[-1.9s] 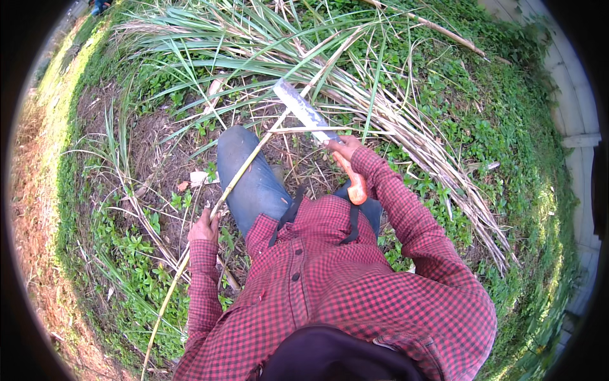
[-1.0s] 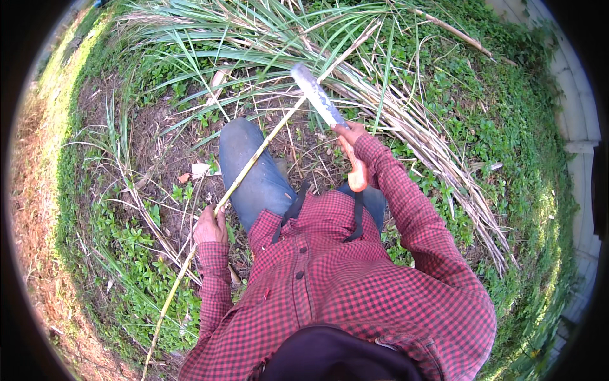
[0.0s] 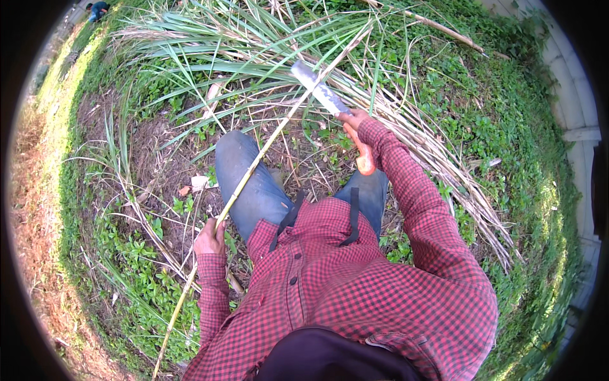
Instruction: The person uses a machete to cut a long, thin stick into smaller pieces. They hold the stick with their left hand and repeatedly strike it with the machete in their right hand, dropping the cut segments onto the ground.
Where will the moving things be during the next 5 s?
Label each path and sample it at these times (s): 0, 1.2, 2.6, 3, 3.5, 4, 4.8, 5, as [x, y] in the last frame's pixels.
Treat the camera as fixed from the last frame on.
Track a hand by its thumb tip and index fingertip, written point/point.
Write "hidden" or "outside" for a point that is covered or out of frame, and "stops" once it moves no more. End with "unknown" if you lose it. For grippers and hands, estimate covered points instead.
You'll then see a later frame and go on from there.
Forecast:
machete with orange handle: [338, 110] [334, 115] [308, 152] [311, 129] [332, 113] [299, 143] [304, 135] [299, 144]
long thin cane stalk with leafy tip: [240, 187] [238, 187] [237, 196] [238, 197] [220, 235] [233, 188] [233, 189] [234, 184]
left hand: [221, 224]/[215, 224] [226, 213]/[219, 216] [227, 222]/[220, 226] [239, 204]/[231, 205] [214, 262]/[204, 263] [236, 195]/[226, 193] [224, 207]/[219, 211] [224, 207]/[218, 209]
right hand: [338, 116]/[341, 118] [333, 122]/[338, 126] [313, 158]/[317, 158] [315, 144]/[318, 147] [336, 126]/[339, 129] [304, 151]/[310, 151] stops

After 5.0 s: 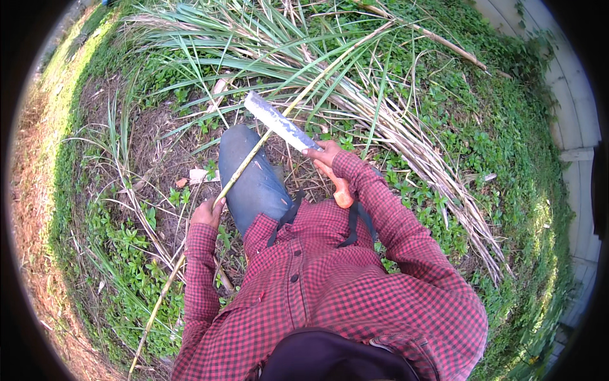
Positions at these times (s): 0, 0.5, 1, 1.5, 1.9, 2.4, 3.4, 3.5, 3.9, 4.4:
machete with orange handle: [303, 144] [327, 120] [325, 127] [376, 97] [338, 119] [297, 150] [349, 97] [351, 95] [374, 107] [366, 106]
long thin cane stalk with leafy tip: [234, 178] [234, 182] [235, 187] [227, 220] [215, 223] [228, 190] [224, 188] [228, 191] [234, 185] [230, 186]
left hand: [222, 200]/[216, 202] [201, 230]/[200, 244] [217, 183]/[207, 173] [284, 155]/[276, 154] [252, 183]/[242, 183] [232, 191]/[223, 192] [192, 235]/[184, 231] [194, 227]/[191, 226] [205, 230]/[201, 231] [203, 229]/[200, 236]
right hand: [305, 150]/[308, 152] [322, 130]/[325, 134] [322, 137]/[325, 138] [372, 101]/[371, 110] [345, 130]/[348, 132] [310, 155]/[313, 151] [346, 103]/[349, 108] [347, 101]/[349, 107] [367, 112]/[367, 119] [359, 110]/[359, 117]

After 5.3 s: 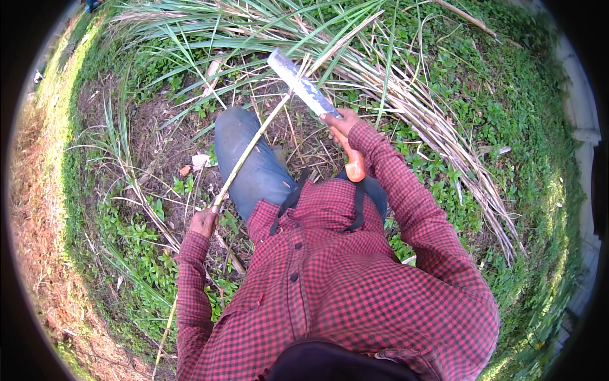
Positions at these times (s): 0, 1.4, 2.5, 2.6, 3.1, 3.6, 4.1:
machete with orange handle: [324, 109] [335, 97] [333, 66] [328, 68] [349, 72] [347, 86] [315, 106]
long thin cane stalk with leafy tip: [229, 181] [231, 175] [238, 192] [234, 199] [235, 204] [225, 174] [226, 170]
left hand: [214, 207]/[212, 223] [213, 201]/[215, 208] [225, 215]/[223, 217] [225, 219]/[222, 221] [234, 209]/[234, 215] [217, 191]/[215, 193] [214, 195]/[211, 201]
right hand: [324, 114]/[327, 118] [328, 112]/[332, 116] [318, 77]/[329, 77] [315, 81]/[323, 80] [335, 85]/[343, 80] [345, 95]/[347, 97] [319, 112]/[322, 108]

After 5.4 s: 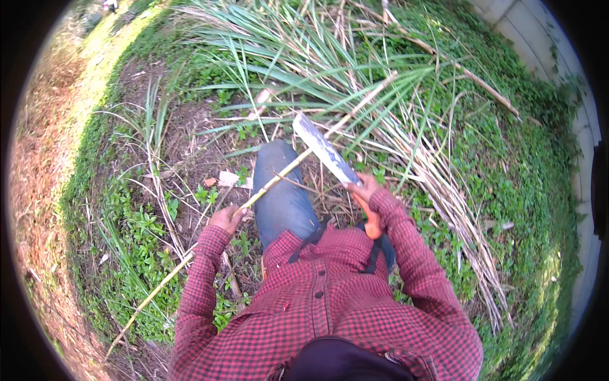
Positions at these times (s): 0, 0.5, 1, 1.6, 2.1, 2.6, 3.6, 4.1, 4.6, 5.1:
machete with orange handle: [343, 171] [362, 153] [349, 168] [362, 150] [357, 162] [376, 142] [353, 170] [362, 157] [366, 161] [373, 157]
long thin cane stalk with leafy tip: [253, 200] [240, 213] [236, 216] [257, 191] [254, 196] [251, 201] [247, 207] [246, 208] [249, 203] [261, 209]
left hand: [245, 209]/[239, 209] [250, 210]/[242, 209] [247, 213]/[239, 207] [255, 199]/[245, 193] [253, 202]/[246, 201] [238, 218]/[230, 217] [227, 229]/[221, 228] [230, 224]/[224, 222] [229, 220]/[228, 230] [251, 212]/[249, 226]
right hand: [349, 180]/[351, 176] [356, 169]/[357, 169] [354, 180]/[356, 178] [354, 163]/[356, 162] [355, 169]/[356, 166] [367, 150]/[369, 149] [353, 175]/[353, 170] [360, 164]/[361, 161] [361, 169]/[361, 168] [372, 164]/[372, 162]

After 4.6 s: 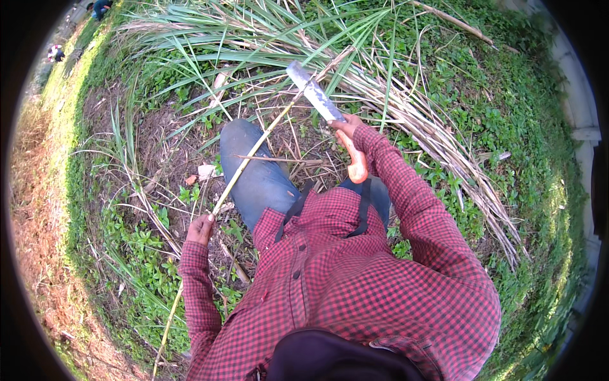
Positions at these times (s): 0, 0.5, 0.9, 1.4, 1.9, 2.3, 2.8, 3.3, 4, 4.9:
machete with orange handle: [332, 115] [339, 110] [358, 102] [341, 107] [358, 82] [346, 101] [358, 83] [356, 91] [371, 68] [332, 103]
long thin cane stalk with leafy tip: [226, 192] [238, 195] [227, 196] [228, 202] [228, 205] [226, 212] [230, 208] [224, 206] [238, 178] [229, 202]
left hand: [211, 216]/[214, 226] [228, 201]/[231, 215] [212, 214]/[215, 229] [214, 218]/[219, 234] [221, 207]/[226, 226] [223, 210]/[227, 227] [234, 207]/[231, 212] [227, 202]/[226, 208] [221, 209]/[217, 217] [237, 191]/[233, 196]
right hand: [329, 125]/[330, 124] [339, 117]/[341, 115] [352, 109]/[355, 110] [343, 113]/[344, 114] [355, 91]/[357, 92] [348, 109]/[349, 110] [359, 92]/[361, 93] [359, 99]/[361, 101] [360, 76]/[360, 80] [330, 118]/[333, 120]

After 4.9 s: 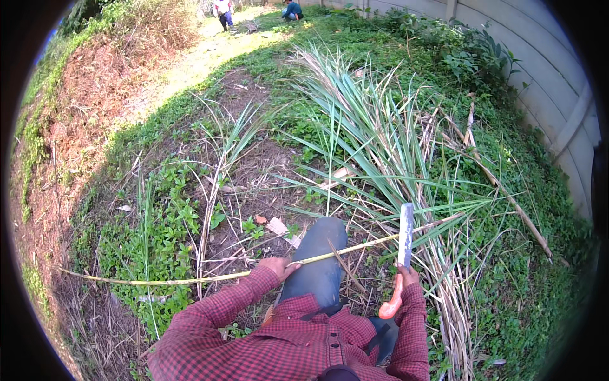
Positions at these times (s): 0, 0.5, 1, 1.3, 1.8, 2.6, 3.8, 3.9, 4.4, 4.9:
machete with orange handle: [404, 257] [399, 261] [393, 257] [385, 264] [402, 254] [410, 261] [401, 260] [419, 255] [391, 264] [411, 266]
long thin cane stalk with leafy tip: [284, 267] [278, 266] [278, 267] [278, 266] [274, 266] [292, 256] [285, 257] [288, 256] [275, 261] [284, 259]
left hand: [298, 266]/[289, 265] [300, 263]/[295, 261] [300, 262]/[292, 268] [300, 261]/[290, 269] [282, 265]/[267, 275] [274, 260]/[259, 269] [248, 262]/[235, 271] [252, 262]/[238, 270] [258, 264]/[247, 272] [292, 261]/[288, 256]
right hand: [396, 267]/[396, 270] [398, 270]/[399, 270] [394, 269]/[395, 269] [390, 276]/[391, 273] [399, 265]/[399, 265] [403, 269]/[403, 269] [399, 266]/[399, 264] [408, 262]/[407, 262] [385, 275]/[386, 273] [403, 274]/[404, 273]

